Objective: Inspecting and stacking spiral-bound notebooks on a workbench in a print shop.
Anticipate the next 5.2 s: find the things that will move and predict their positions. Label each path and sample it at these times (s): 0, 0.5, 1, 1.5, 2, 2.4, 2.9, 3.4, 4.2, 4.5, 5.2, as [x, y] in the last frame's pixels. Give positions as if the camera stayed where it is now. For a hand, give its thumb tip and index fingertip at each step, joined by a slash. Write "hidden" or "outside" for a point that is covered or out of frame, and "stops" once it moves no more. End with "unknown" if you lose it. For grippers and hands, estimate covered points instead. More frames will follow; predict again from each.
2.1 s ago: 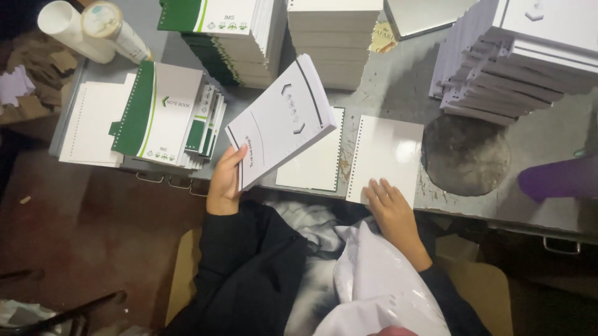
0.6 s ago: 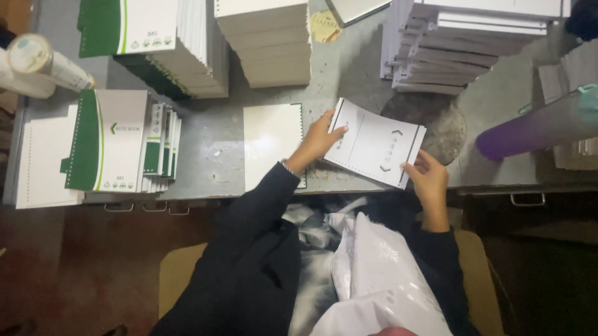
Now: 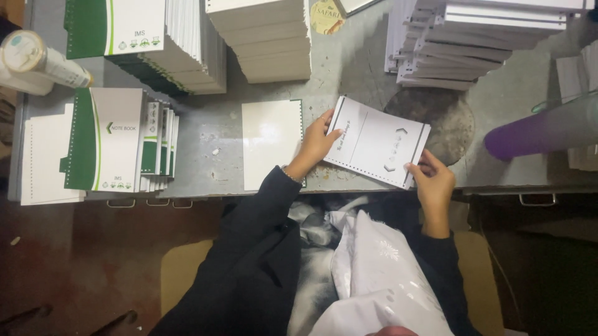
white punched page block with printed title page: [377, 143] [386, 146] [390, 146] [386, 151] [397, 134] [384, 140] stops
left hand: [343, 129]/[333, 109] [341, 137]/[345, 121] [345, 135]/[350, 125] [345, 136]/[348, 120] [347, 129]/[346, 115] [343, 138]/[336, 118] [342, 139]/[333, 116] [343, 140]/[335, 117] [335, 132]/[334, 123] stops
right hand: [408, 165]/[425, 150] [420, 158]/[434, 146] [420, 154]/[418, 150] [414, 156]/[418, 142] [416, 159]/[426, 152] [404, 166]/[424, 152] stops

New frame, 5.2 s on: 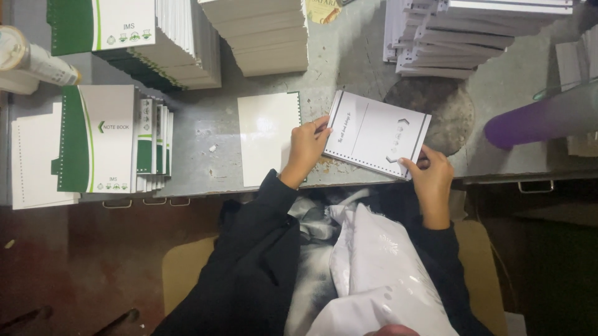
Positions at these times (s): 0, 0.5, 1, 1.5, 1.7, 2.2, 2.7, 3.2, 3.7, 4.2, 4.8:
white punched page block with printed title page: [377, 134] [377, 135] [373, 137] [373, 137] [373, 137] hidden hidden hidden hidden hidden [331, 142]
green and white notebook front cover: [270, 138] [270, 138] [270, 138] [269, 140] [269, 154] [382, 126] [378, 134] [378, 136] [370, 152] [371, 166] [334, 148]
left hand: [331, 130]/[327, 117] [369, 174]/[376, 152] [366, 171]/[371, 157] [231, 150]/[244, 143] [186, 168]/[197, 156] [330, 134]/[319, 114] [338, 135]/[326, 120] [338, 138]/[326, 126] [332, 149]/[322, 135] [329, 160]/[317, 140] [290, 156]/[278, 137]
right hand: [403, 159]/[424, 146] [396, 180]/[403, 161] [397, 181]/[402, 165] [281, 198]/[273, 174] [286, 195]/[277, 186] [415, 159]/[431, 147] [409, 158]/[426, 149] [409, 160]/[426, 150] [407, 184]/[420, 175] [393, 192]/[396, 188] [370, 154]/[369, 144]

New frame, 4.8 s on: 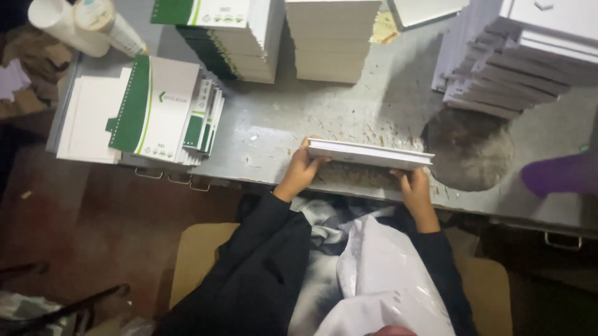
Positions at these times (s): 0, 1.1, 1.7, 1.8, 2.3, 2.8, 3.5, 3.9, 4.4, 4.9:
white punched page block with printed title page: [370, 153] [368, 154] [370, 155] [369, 161] [372, 136] hidden hidden hidden hidden hidden
green and white notebook front cover: [369, 161] [368, 161] [370, 163] [368, 168] [370, 153] [375, 155] [366, 158] [363, 160] [366, 157] [355, 154]
left hand: [330, 158]/[322, 138] [327, 156]/[323, 136] [319, 161]/[315, 143] [318, 161]/[314, 143] [323, 157]/[319, 142] [318, 166]/[315, 155] [321, 164]/[327, 162] [324, 163]/[327, 163] [325, 163]/[324, 156] [320, 162]/[308, 165]
right hand: [404, 173]/[404, 163] [394, 166]/[397, 146] [407, 176]/[410, 158] [406, 176]/[410, 159] [400, 168]/[405, 154] [412, 182]/[410, 158] [410, 176]/[401, 159] [405, 170]/[397, 166] [400, 172]/[404, 153] [389, 167]/[402, 160]

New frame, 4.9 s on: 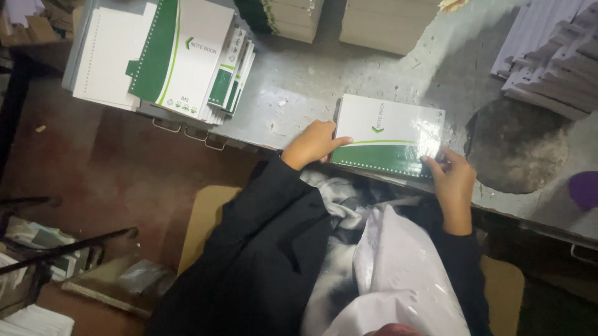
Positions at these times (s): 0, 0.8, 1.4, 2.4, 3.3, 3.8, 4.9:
green and white notebook front cover: [388, 135] [388, 137] [408, 141] [499, 132] [490, 140] stops
left hand: [351, 140]/[336, 140] [349, 139]/[329, 144] [324, 138]/[330, 134] [330, 161]/[330, 141] stops
right hand: [423, 156]/[440, 150] [429, 160]/[441, 151] [449, 170]/[464, 158] [519, 189]/[538, 183] [409, 175]/[423, 167] stops

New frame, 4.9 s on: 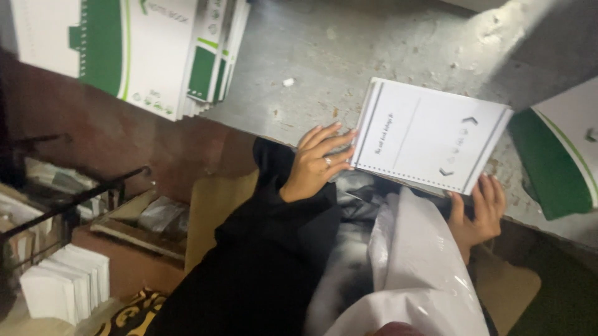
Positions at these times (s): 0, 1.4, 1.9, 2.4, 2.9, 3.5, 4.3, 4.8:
green and white notebook front cover: [570, 147] [570, 147] outside [468, 173] [447, 142] [437, 136] [435, 137] [430, 135]
left hand: [353, 165]/[355, 152] [361, 172]/[363, 153] [361, 178]/[363, 150] [370, 164]/[384, 150] [371, 153]/[367, 126] [368, 144]/[367, 129] [368, 140]/[368, 124] [368, 137]/[369, 122]
right hand: [457, 186]/[474, 180] [531, 196]/[571, 188] [561, 194]/[591, 179] [473, 248]/[465, 230] [479, 222]/[517, 186] [473, 190]/[499, 182] [470, 189]/[498, 179] [468, 187]/[495, 176]

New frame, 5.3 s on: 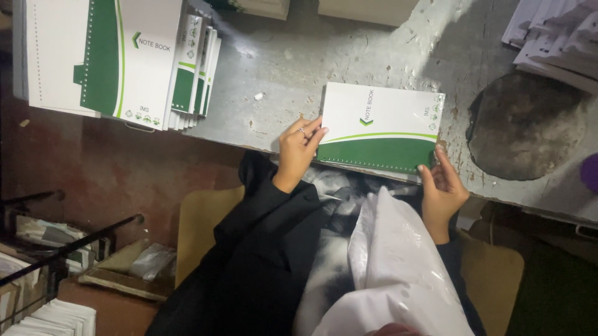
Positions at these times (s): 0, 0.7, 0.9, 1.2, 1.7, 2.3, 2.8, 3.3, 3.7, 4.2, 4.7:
green and white notebook front cover: [380, 129] [381, 130] [381, 129] [381, 130] [381, 131] [378, 145] [376, 147] [364, 164] [387, 151] [392, 146] [392, 145]
left hand: [326, 131]/[323, 117] [327, 131]/[323, 118] [326, 131]/[323, 118] [328, 132]/[324, 119] [327, 133]/[320, 123] [320, 153]/[318, 143] [326, 166]/[329, 169] [320, 170]/[319, 169] [327, 153]/[319, 158] [338, 141]/[336, 120] [333, 139]/[333, 131]
right hand: [422, 166]/[441, 150] [430, 165]/[443, 149] [425, 165]/[443, 148] [425, 166]/[444, 148] [425, 167]/[442, 148] [421, 178]/[440, 159] [418, 183]/[436, 165] [405, 195]/[414, 185] [427, 172]/[436, 164] [434, 150]/[436, 151] [435, 151]/[435, 148]

